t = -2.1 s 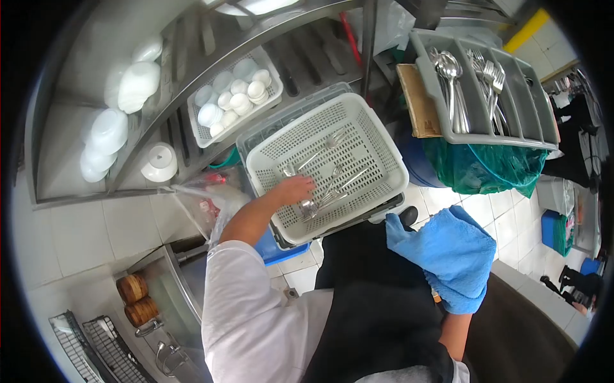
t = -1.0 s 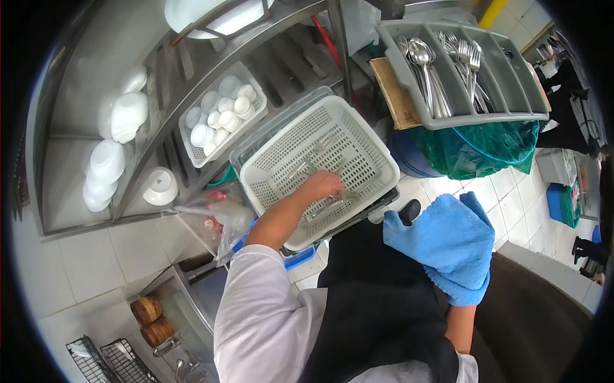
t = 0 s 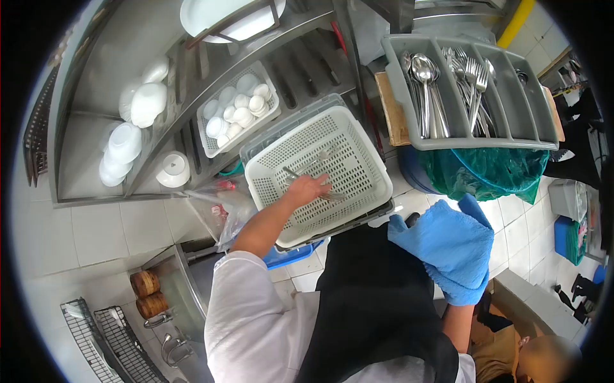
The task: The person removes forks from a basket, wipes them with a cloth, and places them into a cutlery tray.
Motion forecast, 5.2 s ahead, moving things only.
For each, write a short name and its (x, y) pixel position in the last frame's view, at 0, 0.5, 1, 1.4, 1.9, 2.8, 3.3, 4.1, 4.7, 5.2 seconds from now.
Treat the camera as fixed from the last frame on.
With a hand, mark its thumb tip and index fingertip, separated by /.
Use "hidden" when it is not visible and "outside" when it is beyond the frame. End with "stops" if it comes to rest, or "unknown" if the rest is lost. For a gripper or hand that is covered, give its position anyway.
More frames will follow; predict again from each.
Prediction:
blue cloth: (449, 244) (448, 259) (466, 263) (457, 249) (430, 267) (361, 308) (323, 312) (328, 326) (333, 311) (331, 313)
bunch of metal forks: (315, 187) (328, 165) (297, 159) (316, 176) (404, 211) (344, 347) (302, 301) (304, 301) (306, 301) (325, 292)
left hand: (320, 193)/(321, 191) (334, 170)/(317, 161) (309, 161)/(310, 156) (324, 167)/(328, 166) (411, 245)/(400, 216) (276, 289)/(269, 284) (285, 276)/(298, 264) (298, 290)/(292, 283) (309, 261)/(311, 250) (293, 263)/(293, 252)
right hand: (431, 226)/(443, 223) (441, 241)/(449, 238) (445, 254)/(454, 247) (427, 248)/(435, 236) (404, 274)/(406, 250) (353, 342)/(358, 330) (309, 326)/(310, 320) (316, 332)/(320, 329) (312, 328)/(314, 322) (321, 323)/(323, 316)

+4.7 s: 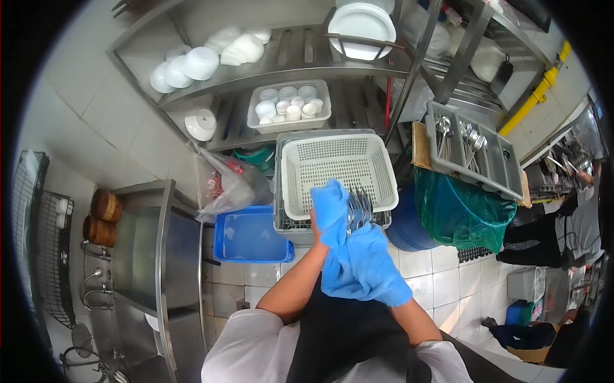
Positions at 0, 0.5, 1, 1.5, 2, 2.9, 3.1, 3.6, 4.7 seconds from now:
blue cloth: (355, 254) (355, 253) (342, 247) (366, 247) (442, 246) (471, 238) (481, 229) (488, 241) (442, 239)
bunch of metal forks: (359, 211) (371, 214) (374, 224) (400, 227) (462, 211) (488, 203) (483, 209) (505, 203) (446, 198)
left hand: (339, 212)/(344, 204) (335, 199)/(336, 193) (302, 157)/(316, 155) (326, 142)/(334, 155) (425, 204)/(432, 197) (449, 200)/(451, 194) (464, 168)/(464, 168) (478, 191)/(479, 195) (412, 187)/(416, 185)
right hand: (348, 248)/(351, 242) (350, 253)/(352, 248) (352, 258)/(354, 249) (377, 267)/(379, 264) (444, 251)/(448, 250) (472, 254)/(475, 243) (470, 258)/(470, 248) (488, 239)/(492, 238) (432, 250)/(437, 241)

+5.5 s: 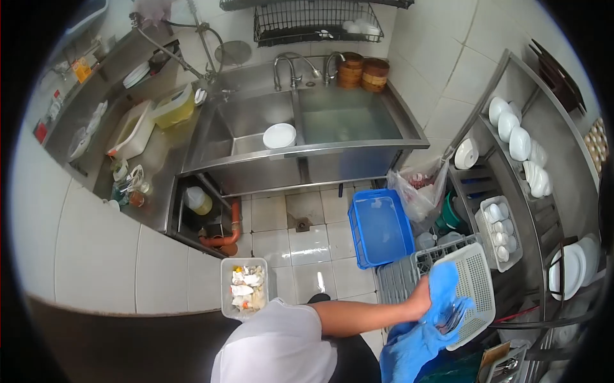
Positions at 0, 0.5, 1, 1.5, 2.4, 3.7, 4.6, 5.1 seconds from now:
blue cloth: (422, 333) (408, 318) (425, 371) outside outside outside outside outside
bunch of metal forks: (453, 318) (448, 293) (465, 366) outside outside outside outside outside
left hand: (447, 285)/(452, 279) (431, 275)/(440, 275) (444, 357)/(449, 356) outside outside outside outside outside
right hand: (406, 320)/(415, 322) (390, 291)/(400, 294) (421, 354)/(426, 360) outside outside stops

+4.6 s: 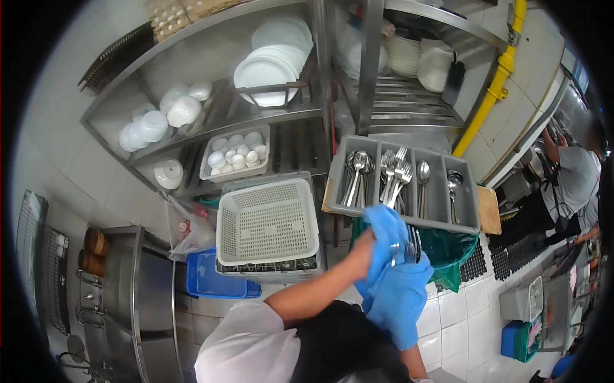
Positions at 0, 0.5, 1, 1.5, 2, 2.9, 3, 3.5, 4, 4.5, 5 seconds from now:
blue cloth: (393, 280) (385, 273) (398, 280) (398, 273) (389, 276) (387, 285) (382, 286) (398, 270) (395, 285) (400, 284) (399, 282)
bunch of metal forks: (410, 247) (419, 249) (416, 241) (405, 242) (401, 241) (432, 228) (424, 237) (417, 243) (396, 253) (405, 251) (410, 243)
left hand: (392, 235)/(396, 233) (364, 191)/(377, 196) (400, 221)/(402, 231) (402, 238)/(405, 233) (390, 205)/(389, 209) (381, 234)/(384, 224) (381, 224)/(391, 237) (401, 202)/(407, 211) (394, 214)/(397, 224) (408, 215)/(408, 215) (397, 227)/(405, 228)
right hand: (384, 279)/(393, 270) (382, 285)/(392, 278) (385, 271)/(395, 268) (376, 277)/(386, 275) (371, 287)/(379, 286) (377, 274)/(383, 275) (377, 276)/(383, 277) (393, 272)/(397, 277) (389, 270)/(395, 266) (381, 287)/(386, 286) (384, 275)/(389, 273)

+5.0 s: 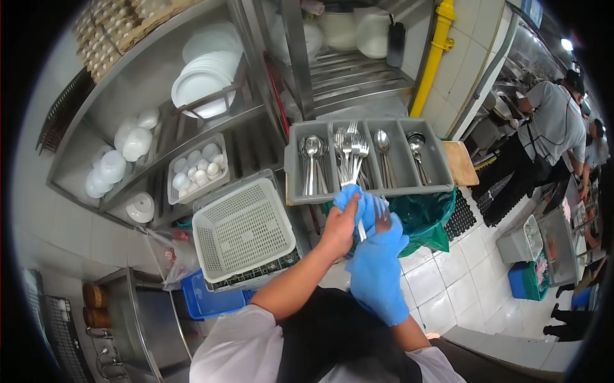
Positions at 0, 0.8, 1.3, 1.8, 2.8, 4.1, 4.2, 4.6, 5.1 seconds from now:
blue cloth: (376, 260) (373, 257) (391, 263) (387, 274) (402, 258) (386, 273) (354, 283) (292, 278) (243, 268)
white perforated plastic basket: (243, 230) (243, 230) (243, 230) (243, 230) (243, 230) (243, 230) (243, 230) (241, 233) (216, 245)
bunch of metal forks: (382, 216) (354, 228) (351, 153) stops
left hand: (359, 205)/(370, 204) (327, 169)/(327, 171) (368, 218)/(353, 211) (365, 231)/(346, 230) (383, 207)/(381, 207) (310, 293)/(302, 284) (277, 283)/(262, 273) (217, 280)/(216, 275) (245, 292)/(238, 283)
right hand: (358, 257)/(363, 253) (361, 261)/(366, 248) (377, 260)/(372, 251) (382, 259)/(389, 246) (380, 267)/(387, 248) (371, 265)/(370, 256) (351, 270)/(349, 260) (272, 274)/(270, 265) (225, 265)/(225, 258)

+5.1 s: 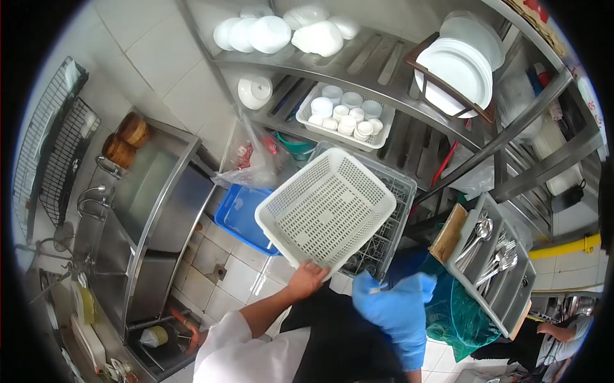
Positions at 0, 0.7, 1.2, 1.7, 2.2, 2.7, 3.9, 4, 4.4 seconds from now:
blue cloth: (395, 308) (449, 338) (478, 342) outside (468, 381) stops
white perforated plastic basket: (326, 211) (351, 202) (360, 200) stops
left hand: (320, 279)/(323, 268) (364, 269)/(368, 248) (415, 336)/(417, 328) outside (389, 318)/(381, 323) (517, 276)/(513, 266) (509, 255)/(504, 246) (505, 253)/(501, 244) (512, 248)/(512, 241)
right hand: (386, 297)/(386, 287) (437, 328)/(432, 317) (507, 342)/(506, 329) outside/(517, 376) (397, 376)/(393, 368) unknown

